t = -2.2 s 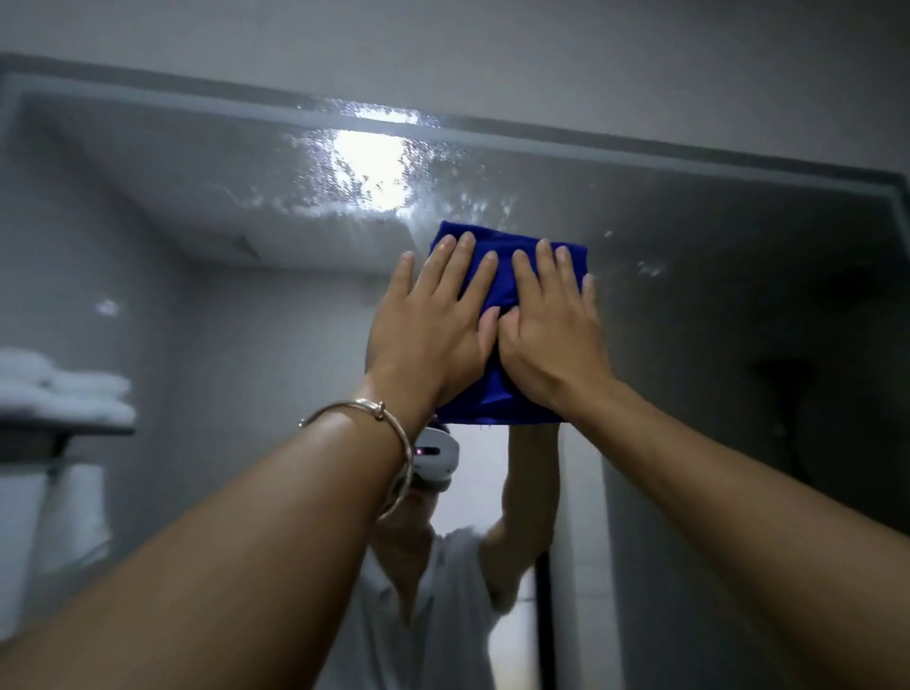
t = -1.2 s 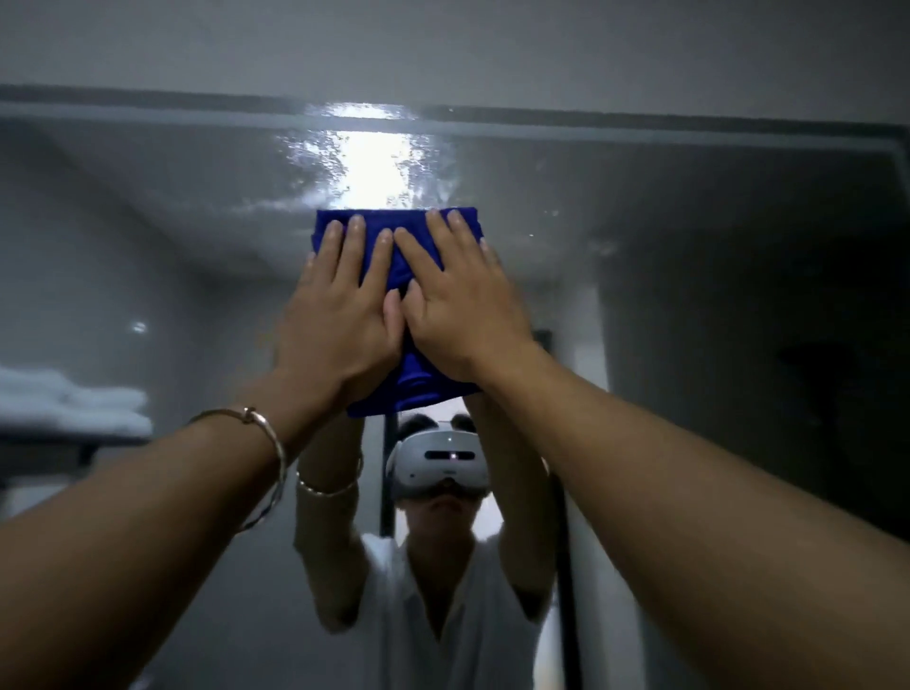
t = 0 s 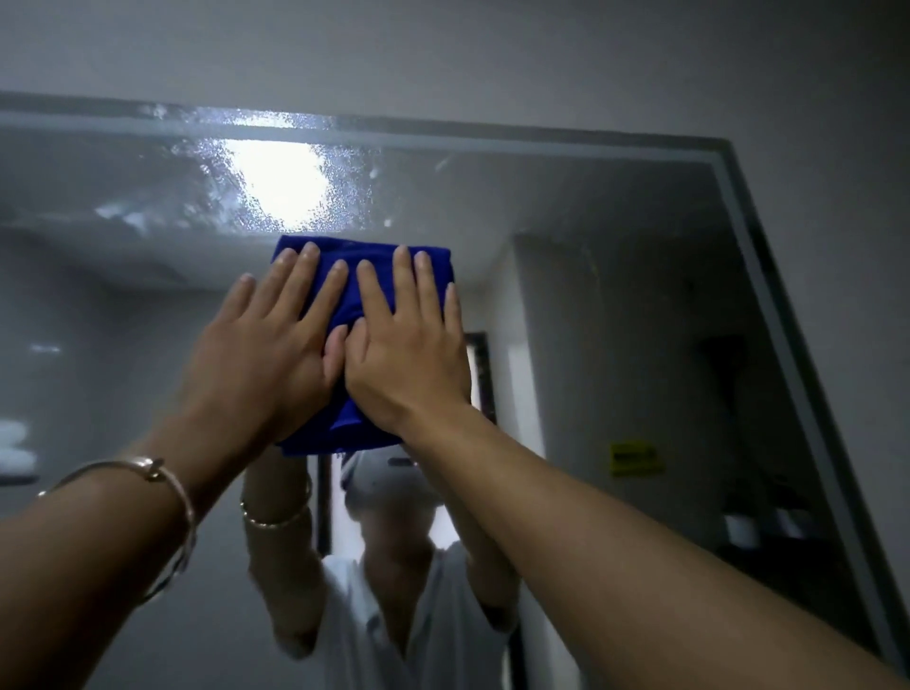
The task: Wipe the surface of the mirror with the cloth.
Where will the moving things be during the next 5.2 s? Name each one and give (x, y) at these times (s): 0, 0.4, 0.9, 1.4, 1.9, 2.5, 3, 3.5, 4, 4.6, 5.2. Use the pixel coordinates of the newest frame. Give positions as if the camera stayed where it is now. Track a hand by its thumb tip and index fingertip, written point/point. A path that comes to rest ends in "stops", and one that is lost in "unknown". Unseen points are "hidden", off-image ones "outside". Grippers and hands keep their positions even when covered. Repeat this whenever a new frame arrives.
blue cleaning cloth: (358, 341) (421, 334) (718, 309) (784, 379) (833, 568) (684, 397) (734, 538) (769, 636) (752, 547) (684, 263) (691, 201)
left hand: (345, 326)/(328, 265) (429, 311)/(387, 263) (730, 287)/(701, 235) (802, 367)/(756, 314) (839, 572)/(784, 501) (696, 391)/(661, 324) (733, 549)/(692, 469) (769, 672)/(716, 568) (731, 556)/(696, 484) (683, 259)/(668, 196) (700, 195)/(671, 161)
right hand: (358, 315)/(367, 251) (430, 304)/(424, 247) (727, 280)/(717, 237) (793, 359)/(777, 310) (839, 555)/(814, 493) (684, 376)/(681, 316) (738, 527)/(718, 461) (775, 643)/(754, 550) (728, 546)/(730, 471) (672, 241)/(673, 191) (638, 184)/(652, 135)

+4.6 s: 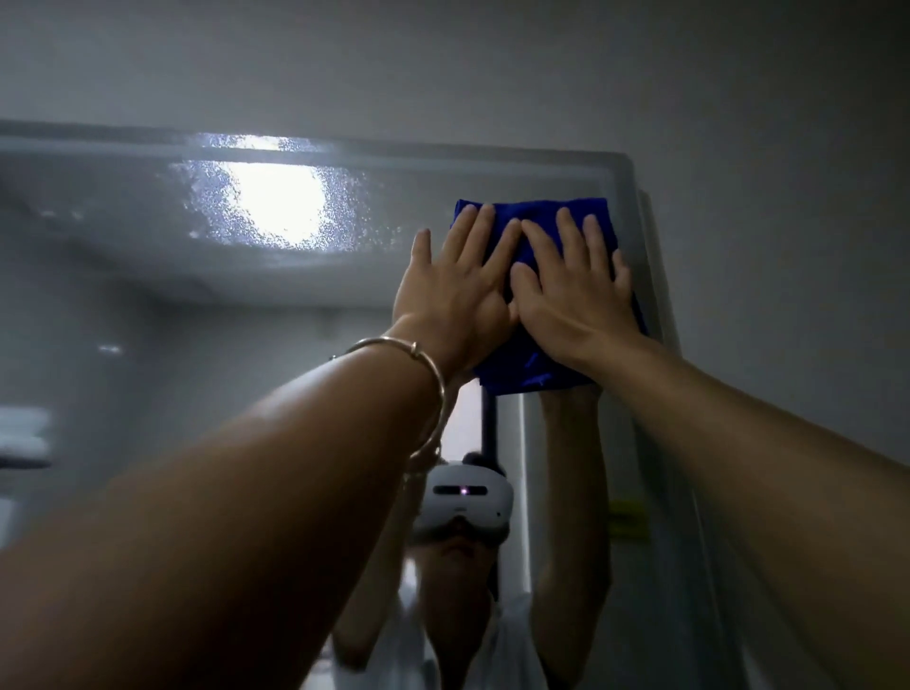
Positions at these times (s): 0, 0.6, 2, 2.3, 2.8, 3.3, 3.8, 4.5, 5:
blue cleaning cloth: (537, 292) (565, 221) (213, 209) (66, 253) outside outside (144, 181) outside outside
left hand: (525, 286)/(513, 213) (500, 207)/(505, 173) outside outside outside outside outside outside outside
right hand: (516, 264)/(528, 208) (492, 201)/(523, 149) (137, 196)/(183, 142) outside/(11, 185) outside outside (51, 142)/(134, 105) outside outside

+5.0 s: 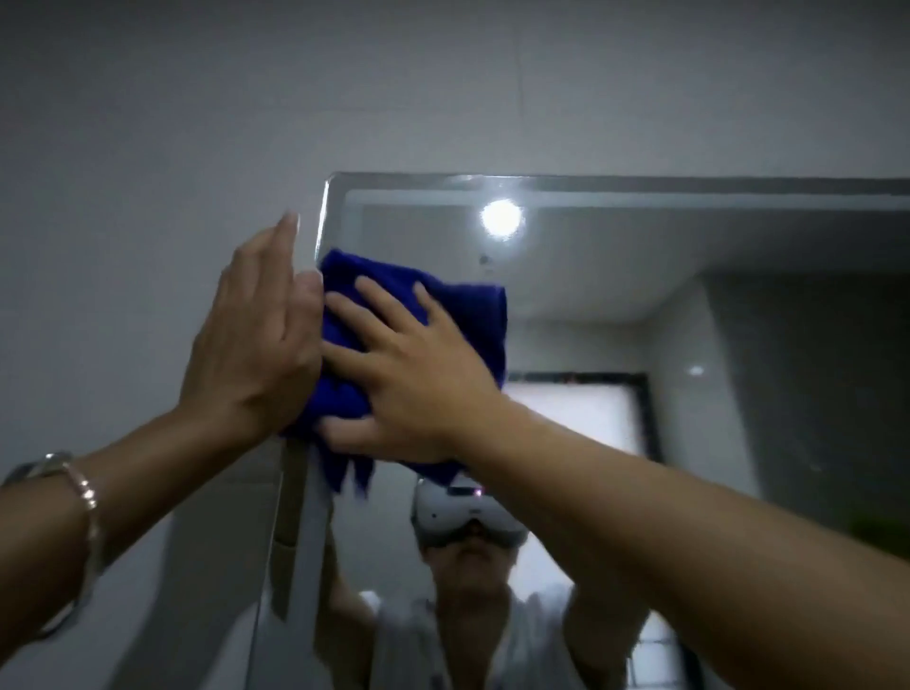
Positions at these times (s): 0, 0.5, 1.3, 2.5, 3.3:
blue cleaning cloth: (405, 364) (345, 381) (791, 266) outside outside
left hand: (312, 268)/(289, 202) (271, 311)/(261, 258) (475, 392)/(454, 328) (878, 679)/(765, 577) outside
right hand: (317, 413)/(304, 324) (239, 434)/(234, 362) (708, 242)/(747, 193) outside outside

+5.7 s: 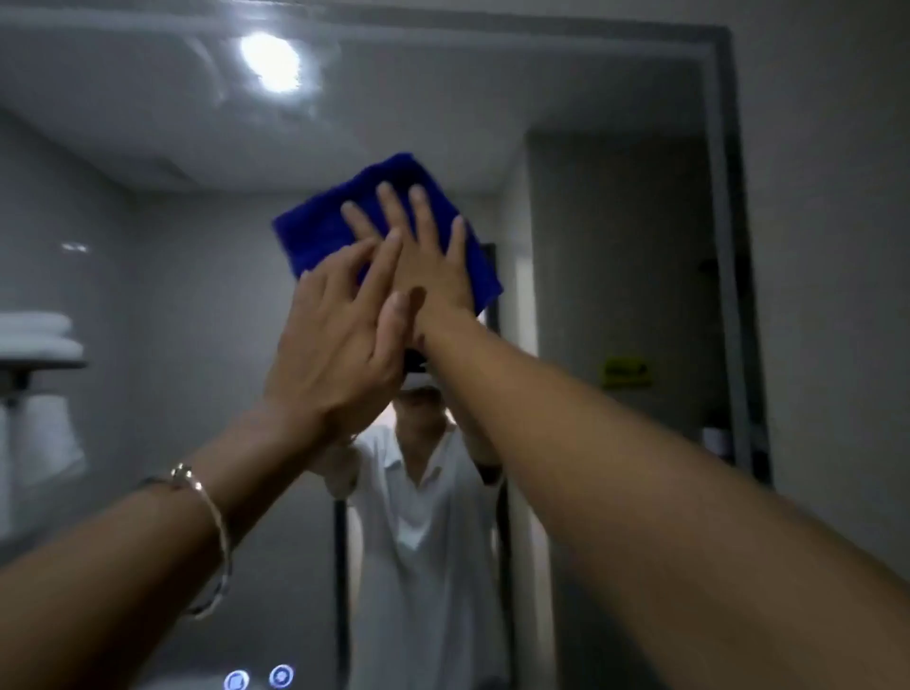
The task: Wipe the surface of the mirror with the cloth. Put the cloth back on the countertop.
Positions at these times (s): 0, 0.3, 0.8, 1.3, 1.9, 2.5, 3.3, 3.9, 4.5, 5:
blue cleaning cloth: (387, 249) (632, 316) (471, 228) (602, 510) (667, 612) (700, 476) outside hidden hidden hidden
left hand: (409, 255)/(406, 208) (595, 326)/(580, 267) (451, 289)/(440, 231) (599, 422)/(586, 350) (640, 560)/(623, 478) (692, 585)/(663, 500) outside unknown
right hand: (365, 271)/(382, 199) (574, 312)/(617, 253) (416, 245)/(429, 165) (515, 554)/(513, 445) (580, 648)/(597, 548) (639, 481)/(687, 416) outside unknown

